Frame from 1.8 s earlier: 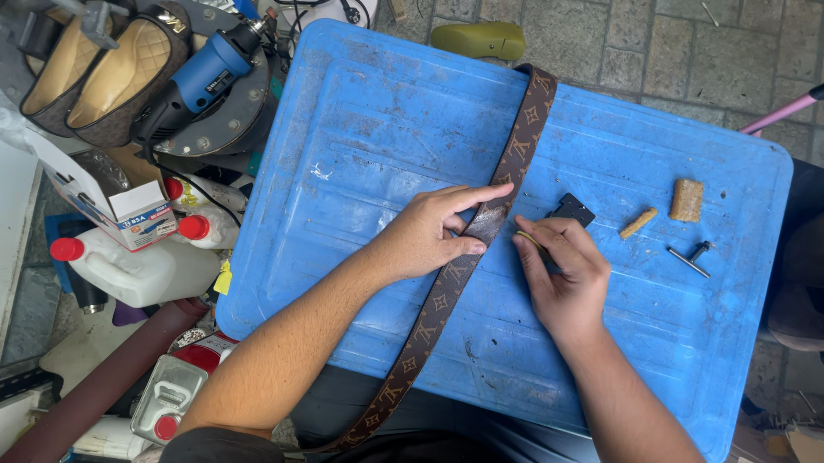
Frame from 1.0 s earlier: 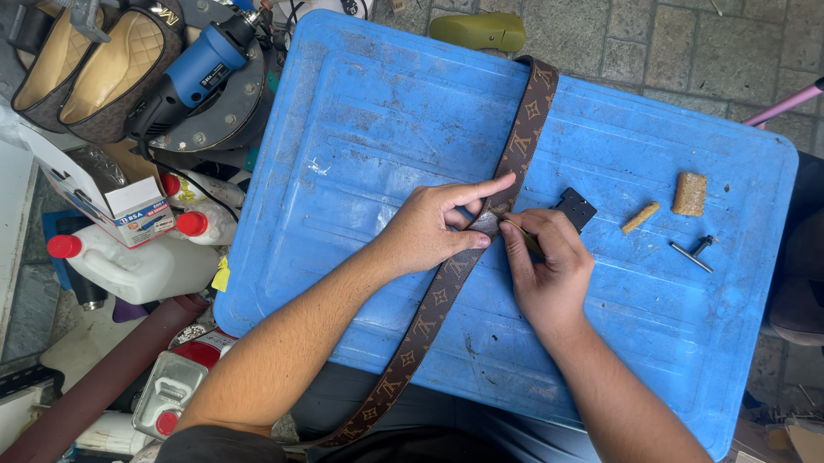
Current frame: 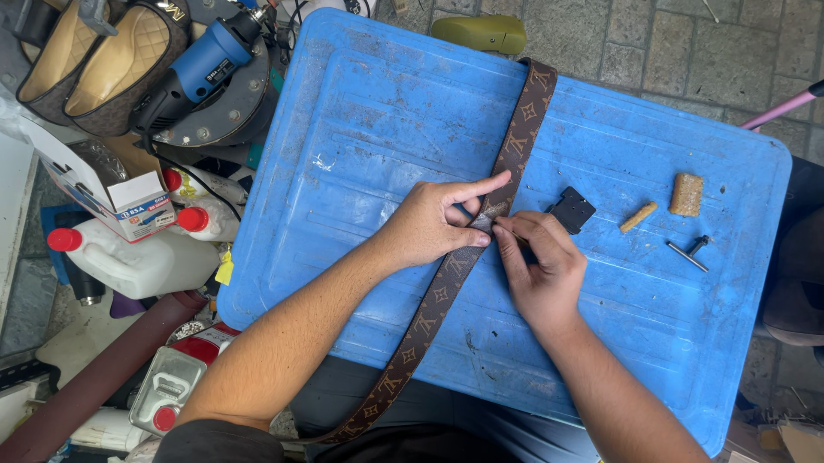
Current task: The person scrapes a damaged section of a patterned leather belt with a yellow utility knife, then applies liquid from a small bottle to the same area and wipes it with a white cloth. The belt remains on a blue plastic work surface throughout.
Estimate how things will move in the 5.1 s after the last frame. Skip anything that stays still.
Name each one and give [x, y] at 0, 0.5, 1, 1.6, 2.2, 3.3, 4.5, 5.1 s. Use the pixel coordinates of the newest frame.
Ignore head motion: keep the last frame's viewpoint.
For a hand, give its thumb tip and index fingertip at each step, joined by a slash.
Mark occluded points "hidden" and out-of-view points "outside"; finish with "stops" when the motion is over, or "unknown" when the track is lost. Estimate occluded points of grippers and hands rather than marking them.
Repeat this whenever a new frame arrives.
yellow utility knife: [520, 240] [517, 244] [520, 241] [517, 243] [513, 243] [547, 229] [554, 216] [524, 235]
left hand: [487, 248]/[507, 175] [485, 246]/[506, 173] [488, 245]/[511, 182] [492, 237]/[463, 210] [492, 235]/[465, 207] [509, 222]/[482, 202] [513, 235]/[498, 165] [496, 233]/[488, 181]
right hand: [501, 227]/[507, 221] [498, 233]/[504, 227] [523, 231]/[528, 211] [519, 233]/[524, 221] [517, 235]/[521, 221] [526, 219]/[532, 213] [559, 201]/[567, 192] [505, 226]/[513, 220]

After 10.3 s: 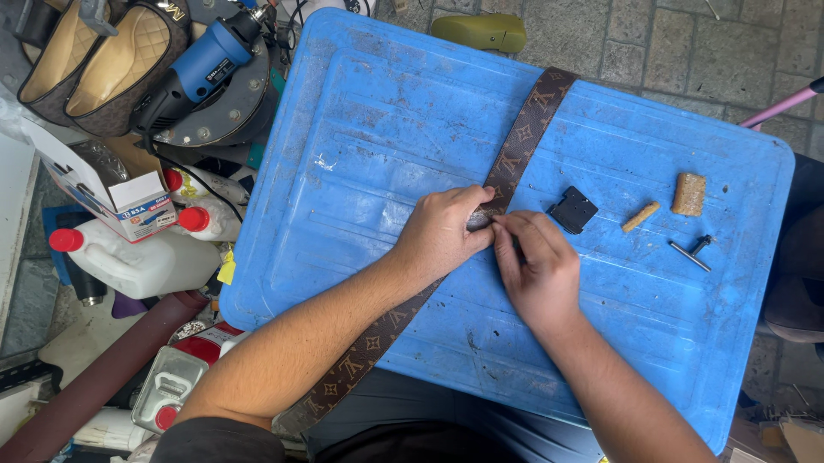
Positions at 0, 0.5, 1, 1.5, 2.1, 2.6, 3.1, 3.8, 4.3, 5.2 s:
brown patterned leather belt: [480, 219] [481, 220] [483, 219] [483, 220] [487, 210] [478, 205] [488, 204] [482, 214] stops
yellow utility knife: [514, 238] [516, 236] [518, 235] [520, 232] [541, 237] [539, 236] [541, 230] [532, 227] [528, 228] [518, 230]
left hand: [496, 228]/[490, 194] [498, 227]/[489, 195] [499, 227]/[490, 194] [499, 228]/[491, 194] [511, 243]/[508, 162] [490, 202]/[481, 225] [494, 217]/[494, 177] [499, 229]/[472, 197] [501, 227]/[459, 229] [502, 229]/[461, 230]
right hand: [500, 224]/[505, 216] [503, 221]/[508, 217] [501, 222]/[505, 215] [502, 222]/[506, 215] [558, 218]/[547, 213] [547, 221]/[543, 212] [546, 217]/[542, 208] [515, 215]/[522, 209] [504, 217]/[507, 207] [499, 217]/[504, 210]

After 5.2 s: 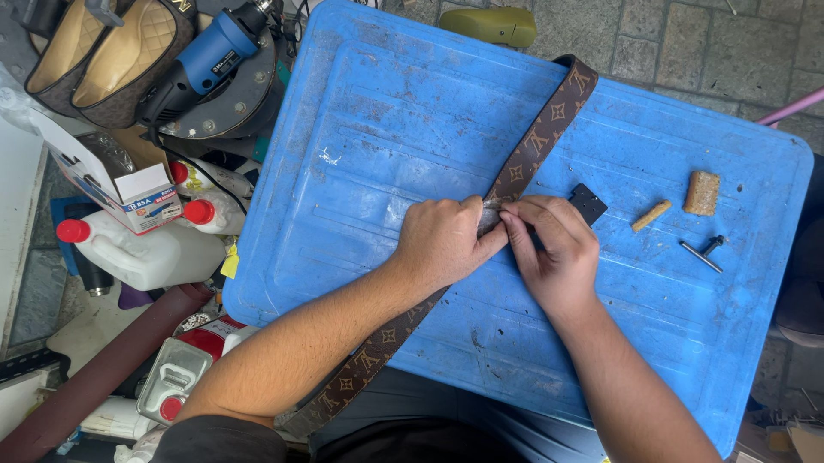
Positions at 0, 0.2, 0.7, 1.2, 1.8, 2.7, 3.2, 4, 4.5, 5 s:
brown patterned leather belt: [491, 215] [490, 214] [494, 214] [494, 214] [498, 212] [526, 212] [525, 198] [527, 195] [526, 192] [518, 208]
yellow utility knife: [529, 229] [527, 230] [534, 224] [550, 219] [544, 208] [564, 221] [562, 210] [563, 221] [558, 228] [559, 217]
left hand: [512, 228]/[470, 228] [511, 229]/[470, 228] [512, 228]/[468, 227] [509, 227]/[471, 225] [509, 249]/[533, 177] [501, 266]/[543, 180] [519, 237]/[532, 184] [510, 197]/[521, 181] [509, 197]/[513, 184] [505, 241]/[514, 201]
right hand: [509, 215]/[515, 209] [507, 213]/[515, 206] [509, 214]/[516, 210] [530, 203]/[537, 202] [547, 205]/[551, 201] [580, 192]/[571, 194] [566, 207]/[569, 204] [547, 204]/[557, 210] [538, 206]/[548, 210] [540, 208]/[545, 207]

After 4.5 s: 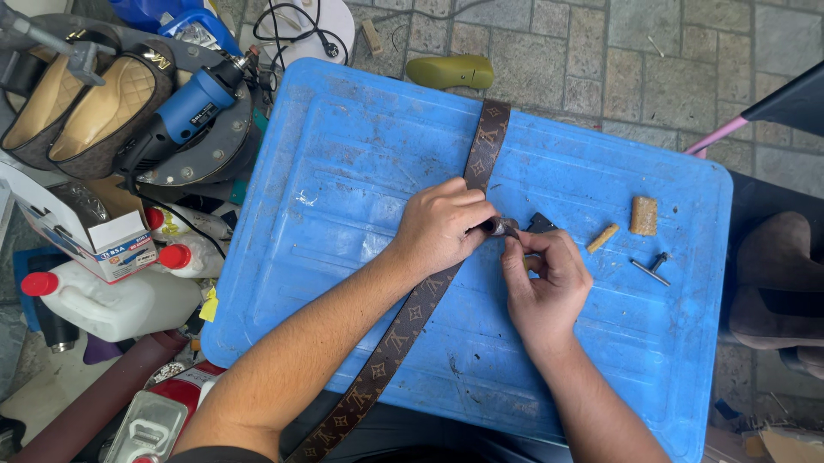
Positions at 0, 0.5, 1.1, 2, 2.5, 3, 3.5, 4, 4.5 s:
brown patterned leather belt: [500, 226] [494, 241] [477, 249] [471, 240] [467, 236] stops
left hand: [485, 232]/[488, 220] [485, 271]/[490, 235] [467, 275]/[484, 238] [460, 271]/[479, 226] [461, 265]/[482, 219] [460, 264]/[482, 214] stops
right hand: [511, 238]/[520, 242] [513, 239]/[517, 239] [490, 239]/[484, 232] [490, 228]/[478, 226] [486, 221]/[474, 218] stops

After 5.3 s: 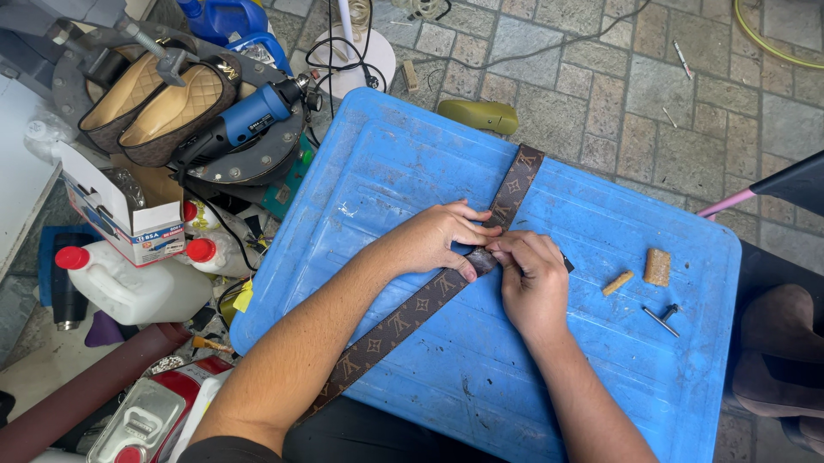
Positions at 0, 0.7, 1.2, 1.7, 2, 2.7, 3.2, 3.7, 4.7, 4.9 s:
brown patterned leather belt: [480, 260] [481, 261] [482, 259] [483, 246] [490, 249] [499, 257] stops
yellow utility knife: hidden hidden [519, 267] [536, 272] [519, 260] [522, 270] [522, 280] [516, 281] [520, 275] [520, 275]
left hand: [472, 287]/[500, 243] [472, 288]/[499, 243] [476, 288]/[500, 242] [493, 267]/[480, 232] [497, 278]/[504, 220] [494, 278]/[513, 236] stops
right hand: [499, 250]/[496, 247] [501, 249]/[499, 244] [502, 259]/[508, 255] [518, 263]/[523, 257] [514, 260]/[518, 258] [511, 260]/[518, 259] [508, 262]/[515, 260] [500, 264]/[508, 263] [502, 260]/[510, 257] [504, 259]/[511, 257]

